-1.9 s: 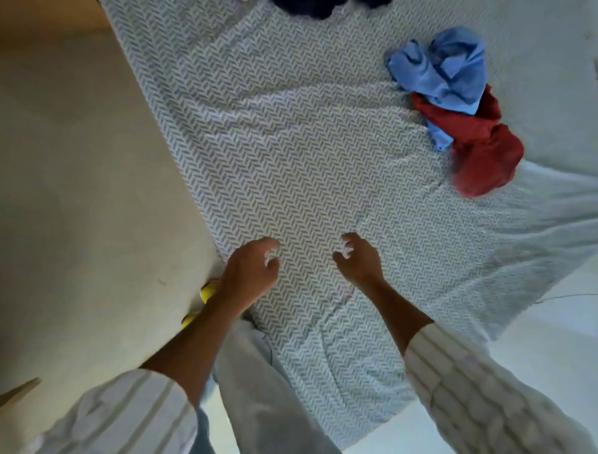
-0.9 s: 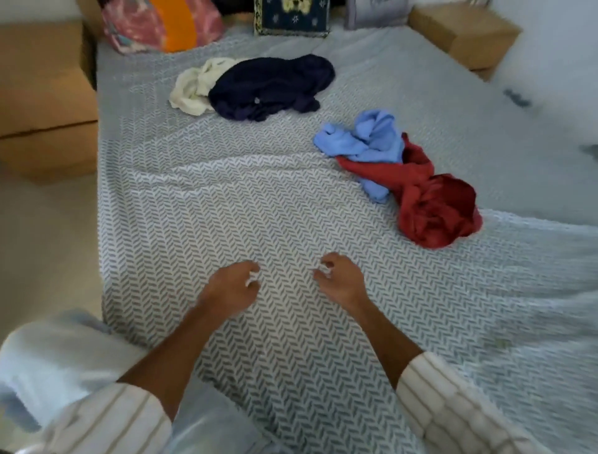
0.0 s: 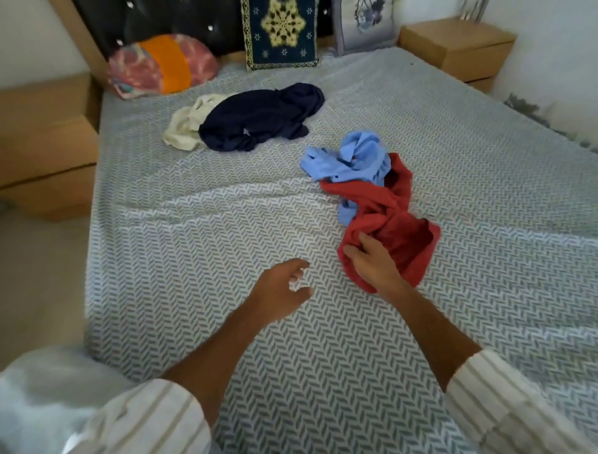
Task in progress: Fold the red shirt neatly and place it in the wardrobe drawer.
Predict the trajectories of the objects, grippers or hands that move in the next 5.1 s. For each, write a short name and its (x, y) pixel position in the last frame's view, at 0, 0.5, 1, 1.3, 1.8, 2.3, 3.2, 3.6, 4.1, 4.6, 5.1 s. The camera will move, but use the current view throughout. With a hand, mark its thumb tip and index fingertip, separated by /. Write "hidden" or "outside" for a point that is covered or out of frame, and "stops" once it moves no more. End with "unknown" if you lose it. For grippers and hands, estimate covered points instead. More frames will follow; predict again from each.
red polo shirt: (388, 223) (218, 208) (152, 191) (136, 243) (220, 229) (224, 207) (153, 136) (119, 120) (212, 224) (194, 148) outside
light blue shirt: (350, 162) (350, 162) (315, 191) (300, 202) (378, 189) (362, 203) stops
left hand: (312, 291)/(309, 266) (154, 174)/(173, 172) (72, 86)/(67, 68) (52, 178)/(60, 156) (186, 158)/(198, 140) (172, 126)/(177, 99) outside outside (46, 196)/(56, 207) (35, 23)/outside outside
right hand: (344, 246)/(344, 244) (200, 146)/(189, 142) (262, 211)/(267, 197) (276, 231)/(282, 235) (422, 187)/(419, 189) (205, 242)/(237, 188) (89, 23)/outside outside (271, 171)/(278, 176) outside outside

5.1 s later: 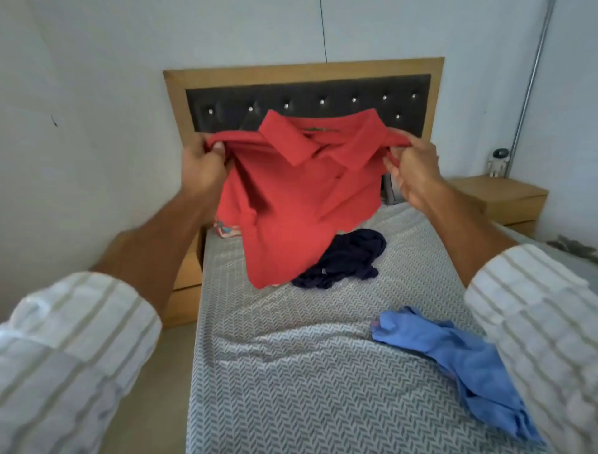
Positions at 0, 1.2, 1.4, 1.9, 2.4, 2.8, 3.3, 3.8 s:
red polo shirt: (299, 185) (308, 411) (311, 423) (309, 416) (312, 428) (313, 431) (299, 439) (295, 449)
left hand: (220, 155)/(224, 152) outside outside outside outside outside outside outside
right hand: (392, 163)/(381, 140) outside outside outside outside outside outside outside

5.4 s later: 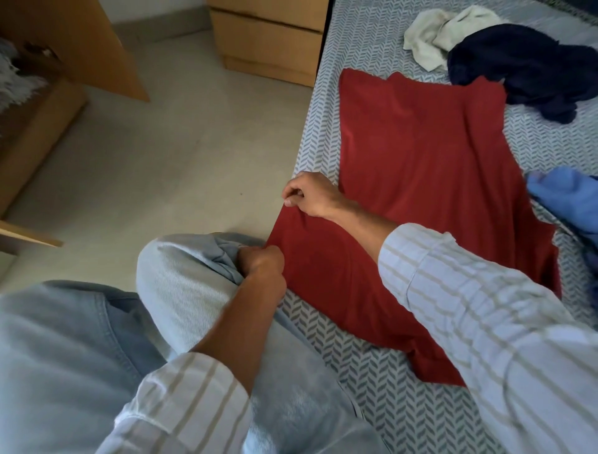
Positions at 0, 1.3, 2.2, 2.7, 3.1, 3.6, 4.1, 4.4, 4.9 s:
red polo shirt: (420, 206) (442, 234) (449, 229) (448, 230) (449, 228) (448, 226) (445, 225) (442, 224) (443, 229)
light blue shirt: (570, 201) (570, 201) (570, 201) (570, 201) (581, 236) outside outside stops
left hand: (268, 257)/(266, 255) (483, 380)/(476, 372) (484, 385)/(487, 381) (485, 384)/(488, 382) (484, 383)/(487, 381) (484, 379)/(490, 380) (481, 377)/(488, 378) (479, 377)/(485, 377) (484, 393)/(484, 381)
right hand: (288, 203)/(286, 196) outside outside outside outside/(597, 259) outside outside outside (581, 314)/(586, 327)

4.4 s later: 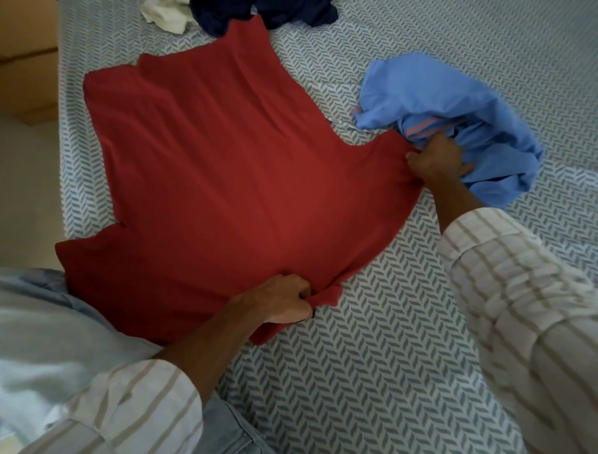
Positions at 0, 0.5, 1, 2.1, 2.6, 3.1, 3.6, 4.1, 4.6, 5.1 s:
red polo shirt: (234, 183) (234, 188) (223, 198) (215, 202) (184, 193) (175, 186) (158, 181) (192, 177) (234, 185) (248, 186)
left hand: (306, 311)/(310, 309) (313, 325)/(313, 312) (268, 351)/(267, 306) (126, 247)/(131, 242) (122, 200)/(114, 212) (112, 210)/(115, 213) (113, 209)/(111, 208) (151, 196)/(146, 175) (224, 170)/(223, 145) (226, 169)/(224, 144)
right hand: (409, 156)/(432, 143) (391, 197)/(408, 204) (340, 308)/(345, 265) (203, 222)/(203, 222) (88, 121)/(89, 126) (84, 84)/(97, 75) (91, 89)/(86, 95) (226, 91)/(225, 92) (263, 53)/(272, 52) (277, 18)/(281, 20)

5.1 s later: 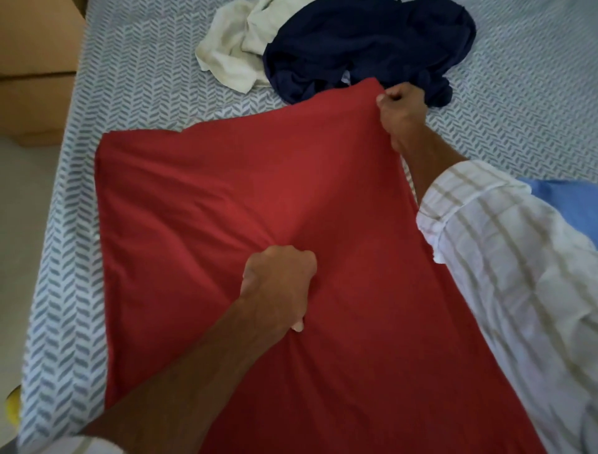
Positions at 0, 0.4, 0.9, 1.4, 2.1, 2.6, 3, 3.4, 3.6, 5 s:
red polo shirt: (299, 300) (297, 303) (321, 319) (321, 319) (331, 342) (335, 347) (347, 359) (346, 321) (338, 321) (357, 325)
left hand: (296, 324)/(295, 275) (295, 320)/(294, 276) (303, 323)/(297, 262) outside/(150, 401) outside outside outside outside/(194, 448) outside/(224, 392) (155, 344)/(161, 298)
right hand: (381, 95)/(382, 96) (365, 113)/(384, 106) (345, 313)/(353, 265) (348, 336)/(350, 306) outside outside outside outside outside (214, 430)/(239, 387)

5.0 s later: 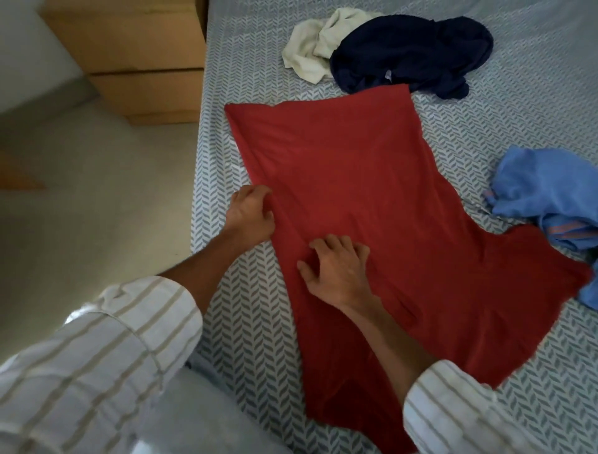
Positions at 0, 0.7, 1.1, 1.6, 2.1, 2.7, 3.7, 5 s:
red polo shirt: (383, 257) (364, 238) (375, 229) (375, 235) (391, 245) (383, 235) (387, 239) (394, 267)
left hand: (270, 215)/(269, 196) (246, 129)/(222, 123) (268, 94)/(260, 96) (278, 130)/(282, 126) (280, 163)/(277, 137) (284, 117)/(287, 111) (291, 135)/(286, 114) (328, 405)/(336, 342)
right hand: (302, 264)/(313, 251) (302, 252)/(312, 255) (306, 251)/(314, 257) (315, 247)/(320, 255) (340, 251)/(344, 258) (338, 254)/(344, 260) (339, 254)/(345, 258) (438, 288)/(443, 281)

